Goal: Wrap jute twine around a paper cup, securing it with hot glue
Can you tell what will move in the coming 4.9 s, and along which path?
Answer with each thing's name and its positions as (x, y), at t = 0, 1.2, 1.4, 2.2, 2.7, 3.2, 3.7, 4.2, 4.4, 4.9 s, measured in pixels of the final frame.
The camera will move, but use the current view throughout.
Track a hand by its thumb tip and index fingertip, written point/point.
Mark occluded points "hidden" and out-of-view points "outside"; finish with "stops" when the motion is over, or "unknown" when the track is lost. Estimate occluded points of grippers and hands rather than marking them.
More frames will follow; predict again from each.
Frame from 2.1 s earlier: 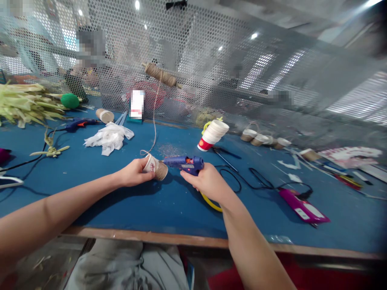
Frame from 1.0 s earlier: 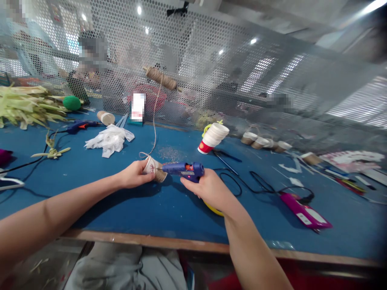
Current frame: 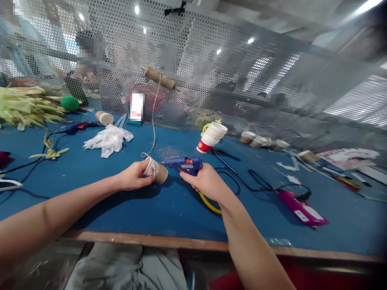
twine-wrapped paper cup: (157, 172) (159, 174) (160, 176) (162, 178) (163, 178) (164, 178) (162, 170) (156, 165) stops
blue hot glue gun: (186, 164) (180, 154) (186, 156) stops
jute twine strand: (154, 137) (154, 137) (154, 137) (162, 144) (162, 141) (156, 146) (154, 141) (165, 127) stops
left hand: (155, 179)/(158, 175) (156, 181)/(157, 183) (156, 184)/(156, 185) (162, 186)/(160, 184) (162, 186)/(161, 184) (161, 187)/(161, 188) (159, 184)/(162, 183) (159, 171)/(161, 168) (158, 170)/(160, 169) (157, 171)/(159, 171)
right hand: (182, 174)/(188, 179) (179, 152)/(183, 155) (154, 157)/(153, 164) (167, 155)/(167, 159) (167, 155)/(168, 160) (162, 160)/(161, 166) (171, 160)/(162, 162) (158, 169)/(160, 158) (158, 170)/(160, 159) (156, 173)/(158, 162)

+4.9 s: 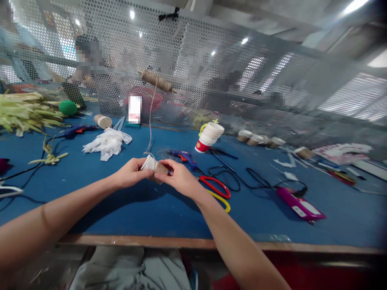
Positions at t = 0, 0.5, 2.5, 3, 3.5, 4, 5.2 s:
twine-wrapped paper cup: (154, 168) (150, 156) (147, 159) stops
blue hot glue gun: (184, 158) (184, 158) (191, 140) (193, 141) (182, 149) (179, 150) (181, 154)
translucent glue stick: hidden hidden hidden hidden (119, 98) (156, 100) (186, 142)
left hand: (156, 172)/(158, 172) (158, 165)/(160, 159) unknown
right hand: (155, 174)/(157, 163) (155, 162)/(154, 156) (188, 151)/(191, 148) (189, 151)/(189, 152) (186, 157)/(181, 147) (183, 158)/(179, 149) (180, 159)/(178, 152)

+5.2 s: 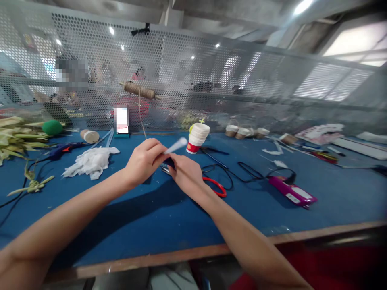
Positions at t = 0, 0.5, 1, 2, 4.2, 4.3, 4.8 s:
blue hot glue gun: (169, 161) (167, 157) (171, 148) (166, 151) (181, 156) stops
red and yellow scissors: (209, 184) (209, 184) (209, 184) (209, 184) (209, 184) (194, 186) (190, 185)
translucent glue stick: (172, 148) (197, 160) (214, 154) (205, 152) (210, 160) stops
left hand: (168, 154)/(167, 154) (172, 159)/(167, 148) (178, 172)/(173, 166) (180, 176)/(173, 176) (159, 159)/(145, 146) (147, 159)/(129, 159) (145, 168)/(131, 178)
right hand: (171, 165)/(168, 159) (170, 165)/(167, 159) (168, 160)/(167, 154) (191, 145)/(188, 151) (181, 171)/(182, 171) (191, 179)/(189, 176) (195, 191)/(190, 175)

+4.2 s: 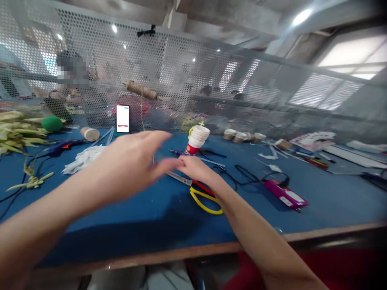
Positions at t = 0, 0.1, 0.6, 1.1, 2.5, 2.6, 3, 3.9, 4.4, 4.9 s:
twine-wrapped paper cup: (139, 168) (139, 168) (141, 169) (146, 157) (145, 163) stops
red and yellow scissors: (195, 188) (196, 186) (191, 185) (185, 160) (178, 175) stops
left hand: (164, 158)/(149, 146) (151, 158)/(132, 158) (146, 167)/(132, 176) (151, 158)/(146, 157) (147, 165)/(150, 164) (147, 165)/(150, 164) (148, 165)/(148, 163) (150, 167)/(148, 163) (143, 156)/(150, 164) (146, 159)/(148, 163)
right hand: (181, 171)/(182, 171) (191, 180)/(189, 177) (195, 191)/(190, 176) (173, 171)/(177, 153) (169, 182)/(171, 168) (169, 182)/(171, 169) (169, 184)/(173, 169) (167, 182)/(173, 173) stops

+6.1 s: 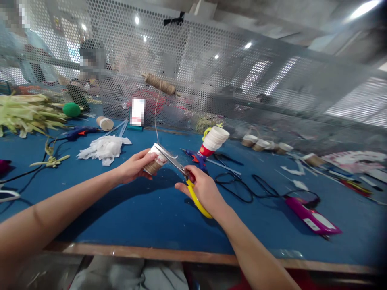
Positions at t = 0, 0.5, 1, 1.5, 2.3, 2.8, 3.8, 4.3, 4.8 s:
left hand: (156, 154)/(160, 156) (155, 153)/(159, 155) (154, 152)/(159, 158) (154, 152)/(159, 157) (158, 156)/(160, 155) (157, 155)/(158, 151) (156, 154)/(157, 158) (151, 147)/(157, 157) (155, 154)/(158, 157)

